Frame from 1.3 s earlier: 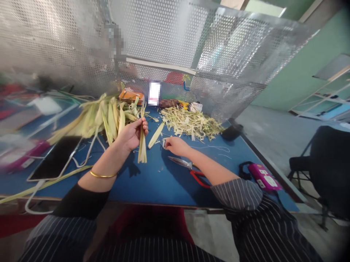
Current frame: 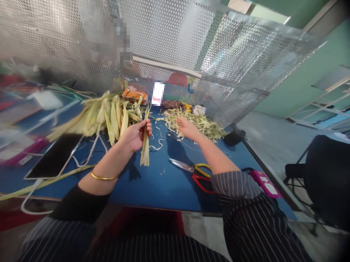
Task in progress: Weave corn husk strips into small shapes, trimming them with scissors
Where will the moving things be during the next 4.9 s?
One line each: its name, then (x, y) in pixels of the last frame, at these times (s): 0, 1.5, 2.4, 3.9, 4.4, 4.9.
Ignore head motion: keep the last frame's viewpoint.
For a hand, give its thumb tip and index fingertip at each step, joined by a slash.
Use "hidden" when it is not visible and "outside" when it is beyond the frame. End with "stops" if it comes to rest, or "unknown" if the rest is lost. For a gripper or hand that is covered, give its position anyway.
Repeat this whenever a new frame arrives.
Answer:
bundle of corn husk strips: (146, 140) (143, 141) (158, 154) (164, 155) (174, 139) (175, 148)
curled husk scrap: (157, 147) (157, 127) hidden hidden hidden hidden
thin white thread: hidden hidden (171, 144) (178, 140) (183, 137) (181, 144)
left hand: (148, 121)/(148, 121) (144, 124)/(145, 123) (171, 140)/(170, 144) (173, 139)/(175, 142) (174, 140)/(176, 145) (174, 148)/(177, 155)
right hand: (179, 130)/(173, 122) (159, 131)/(157, 125) (170, 146)/(170, 146) (184, 137)/(184, 142) (193, 134)/(191, 139) (183, 140)/(183, 143)

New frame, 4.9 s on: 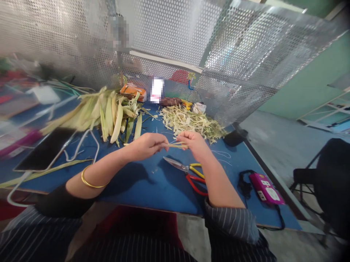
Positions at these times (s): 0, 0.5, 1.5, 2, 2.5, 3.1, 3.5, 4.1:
bundle of corn husk strips: (167, 146) (146, 149) (160, 135) (164, 144) (143, 148) (150, 153) (149, 156) (146, 172)
thin white thread: (173, 142) (169, 149) (165, 137) hidden hidden (161, 141) (162, 140) (157, 147)
left hand: (164, 145)/(168, 153) (160, 155)/(163, 161) (160, 134)/(162, 139) (164, 143)/(165, 151) (161, 141)/(162, 147) (164, 138)/(167, 140) (163, 138)/(165, 141) (156, 152)/(157, 144)
right hand: (176, 137)/(177, 141) (171, 141)/(172, 147) (168, 141)/(168, 147) (165, 144)/(167, 150) (164, 147)/(163, 152) (162, 143)/(160, 143) (162, 142)/(164, 149) (158, 149)/(160, 155)

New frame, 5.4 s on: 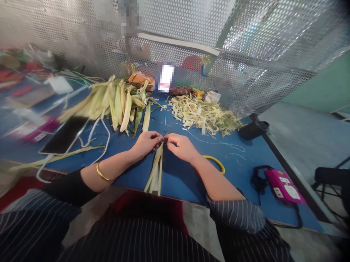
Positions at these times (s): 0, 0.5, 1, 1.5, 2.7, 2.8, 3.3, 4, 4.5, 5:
left hand: (163, 138)/(163, 140) (166, 138)/(165, 142) (166, 137)/(166, 138) (167, 145)/(166, 147) (170, 143)/(168, 146) (170, 143)/(167, 147) (168, 140)/(168, 140) (164, 141)/(166, 141) (167, 137)/(165, 138) (165, 137)/(166, 137)
right hand: (170, 144)/(170, 149) (168, 144)/(168, 149) (169, 139)/(169, 143) (168, 136)/(168, 140) (169, 139)/(167, 139) (168, 138)/(168, 141) (168, 141)/(169, 145) (169, 141)/(165, 137) (168, 140)/(165, 137) (168, 138)/(168, 140)

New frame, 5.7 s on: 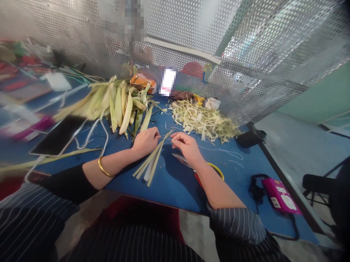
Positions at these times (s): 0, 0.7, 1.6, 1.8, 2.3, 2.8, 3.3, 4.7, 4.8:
bundle of corn husk strips: (153, 158) (153, 165) (153, 169) (153, 171) (152, 168) (153, 166) stops
left hand: (158, 137)/(157, 139) (166, 138)/(163, 141) (166, 148)/(168, 150) (167, 150)/(169, 151) (169, 142)/(167, 146) (168, 145)/(167, 143) (165, 146)/(165, 145) (167, 142)/(168, 143) (167, 141)/(168, 143)
right hand: (173, 142)/(174, 144) (168, 145)/(170, 148) (169, 142)/(170, 147) (168, 142)/(168, 146) (168, 144)/(168, 145) (168, 148)/(167, 149) (171, 145)/(167, 137) (168, 143)/(166, 139) (168, 143)/(166, 141)

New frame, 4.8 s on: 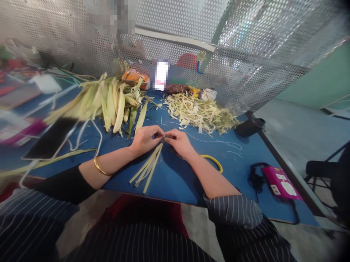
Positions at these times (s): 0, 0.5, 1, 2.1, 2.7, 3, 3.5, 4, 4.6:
scissors with red and yellow handles: (204, 158) (204, 158) (204, 158) (204, 158) (204, 158) (204, 158) (204, 158) (189, 166) (144, 152)
bundle of corn husk strips: (151, 162) (151, 158) (151, 155) (152, 156) (149, 136) (149, 134) (143, 127) (136, 126) (139, 123)
thin white thread: (165, 137) (164, 134) (160, 135) (165, 134) (166, 129) (165, 126) hidden hidden hidden
left hand: (162, 136)/(163, 138) (162, 134)/(161, 135) (157, 133)/(155, 135) (165, 132)/(162, 131) (165, 128)/(165, 133) (166, 124)/(164, 128) (161, 124)/(156, 126) (154, 120)/(150, 122) (150, 120)/(153, 121)
right hand: (163, 138)/(161, 136) (168, 135)/(168, 137) (168, 132)/(168, 136) (165, 134)/(165, 138) (173, 128)/(170, 131) (168, 133)/(165, 135) (189, 152)/(185, 141) (199, 173)/(190, 154) (184, 142)/(151, 154)

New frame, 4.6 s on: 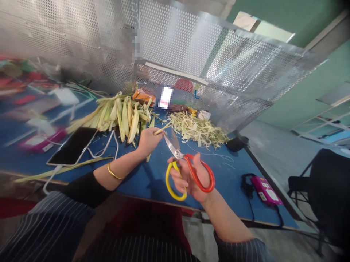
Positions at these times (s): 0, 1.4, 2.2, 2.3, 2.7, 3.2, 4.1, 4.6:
bundle of corn husk strips: (155, 136) (155, 147) (160, 147) (160, 147) (163, 153) (189, 122) (171, 129) (164, 125)
left hand: (165, 134)/(165, 134) (170, 137)/(166, 139) (163, 131)/(170, 132) (162, 130)/(169, 130) (164, 133)/(172, 138) (175, 142)/(175, 137) (168, 136)/(169, 141) (162, 130)/(165, 133)
right hand: (196, 152)/(171, 161) (177, 150)/(178, 150) (193, 127)/(189, 123) (177, 135)/(172, 131) (168, 147)/(163, 144) (184, 129)/(183, 133) (176, 138)/(174, 137) (171, 150)/(165, 146)

